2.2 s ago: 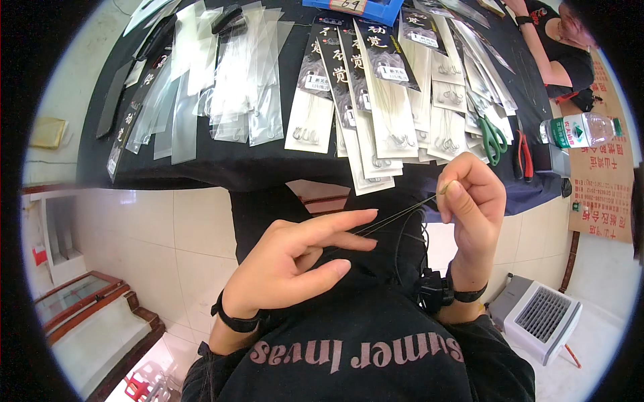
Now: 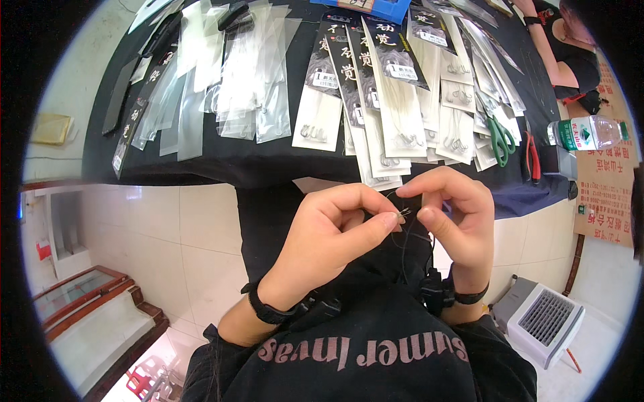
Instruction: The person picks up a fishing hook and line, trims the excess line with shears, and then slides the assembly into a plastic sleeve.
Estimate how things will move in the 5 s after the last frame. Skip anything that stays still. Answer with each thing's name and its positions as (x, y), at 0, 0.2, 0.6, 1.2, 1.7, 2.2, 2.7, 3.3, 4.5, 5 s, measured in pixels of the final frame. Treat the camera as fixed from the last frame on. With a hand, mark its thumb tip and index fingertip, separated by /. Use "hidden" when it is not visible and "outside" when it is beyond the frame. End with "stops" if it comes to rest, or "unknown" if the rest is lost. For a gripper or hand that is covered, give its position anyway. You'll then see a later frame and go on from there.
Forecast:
fishing hooks with thin green line: (401, 214) (403, 217) (404, 215) (443, 199) (444, 206) (416, 204) (422, 205) (422, 207) (410, 206) (390, 201)
left hand: (387, 220)/(388, 218) (388, 223)/(389, 221) (387, 221)/(394, 216) (359, 333)/(378, 329) (389, 270)/(369, 172) (398, 207)/(409, 200) (414, 215)/(420, 216) (420, 214)/(429, 222) (402, 216)/(398, 215) (382, 212)/(385, 217)
right hand: (411, 214)/(409, 197) (409, 214)/(408, 200) (409, 208)/(413, 204) (443, 189)/(448, 189) (443, 194)/(444, 194) (420, 192)/(423, 192) (424, 194)/(426, 195) (425, 194)/(428, 195) (417, 212)/(424, 207) (529, 161)/(538, 155)

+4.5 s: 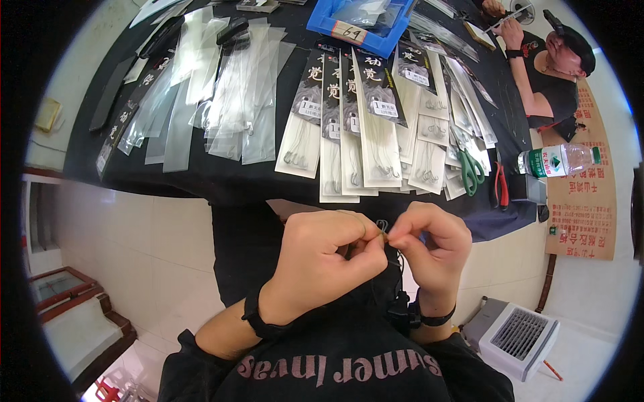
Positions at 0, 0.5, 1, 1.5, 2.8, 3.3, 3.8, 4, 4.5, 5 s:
fishing hooks with thin green line: (383, 231) (364, 227) (362, 221) (373, 225) (384, 238) stops
red-handled pliers: (500, 181) (501, 181) (503, 198) (516, 213) (410, 255) stops
left hand: (376, 241)/(372, 240) (357, 237)/(359, 241) (353, 232)/(362, 234) (363, 237)/(369, 240) (371, 253)/(367, 256) (372, 256)/(368, 260) (370, 252)/(369, 256) stops
right hand: (389, 237)/(396, 233) (497, 189)/(507, 183) (506, 200)/(499, 198) (495, 247)/(484, 236) (439, 276)/(423, 270) (449, 258)/(446, 275) (446, 255)/(451, 271) (448, 255)/(451, 270) (446, 250)/(452, 269) (443, 249)/(450, 267)

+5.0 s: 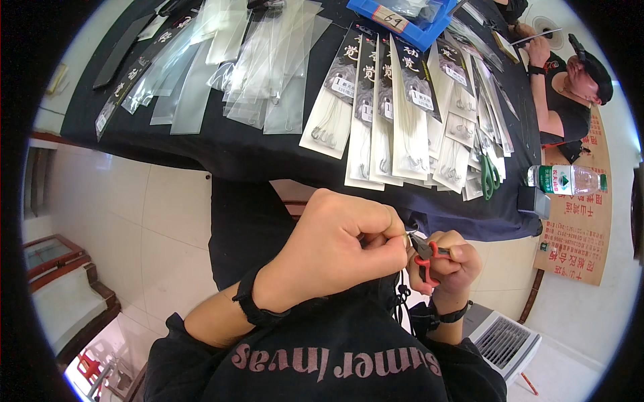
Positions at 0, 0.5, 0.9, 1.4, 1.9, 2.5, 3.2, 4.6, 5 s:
fishing hooks with thin green line: (408, 231) (405, 227) (380, 226) (376, 224) (366, 219) (377, 211) (400, 227) (386, 215) (393, 218)
red-handled pliers: (427, 254) (427, 248) (524, 225) (505, 185) (504, 192) stops
green-handled shears: (488, 171) (488, 171) (488, 171) (488, 171) (488, 171) (511, 213) (424, 252) (441, 236) (426, 239)
left hand: (390, 241)/(389, 247) (390, 236)/(388, 242) (371, 233)/(376, 241) (371, 231)/(374, 243) (361, 226)/(368, 234) (370, 223)/(378, 223) (381, 239)/(381, 238) (375, 229)/(373, 232) (378, 232)/(380, 231)
right hand: (459, 248)/(459, 267) (464, 253)/(459, 272) (536, 242)/(503, 249) (499, 190)/(501, 200) (496, 188)/(505, 183) (480, 232)/(501, 210) (430, 278)/(446, 249) (437, 257)/(458, 232) (432, 258)/(449, 234)

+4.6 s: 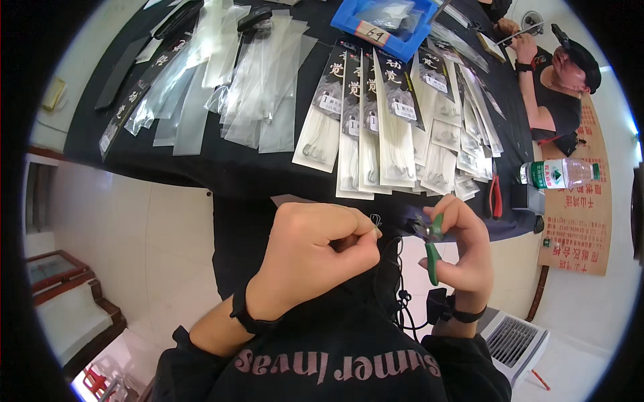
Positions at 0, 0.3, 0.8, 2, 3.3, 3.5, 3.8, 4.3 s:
fishing hooks with thin green line: (375, 222) (382, 225) (384, 229) (371, 219) outside hidden hidden hidden
green-handled shears: (431, 239) (417, 243) (416, 245) (470, 200) (474, 165) (484, 164) stops
left hand: (366, 236)/(364, 239) (369, 239)/(370, 237) (370, 242)/(371, 238) (365, 228)/(371, 233) outside unknown
right hand: (429, 259)/(448, 234) (425, 261)/(440, 237) (426, 262)/(440, 238) (459, 216)/(476, 203) (479, 176)/(482, 175) (512, 150)/(517, 143) unknown

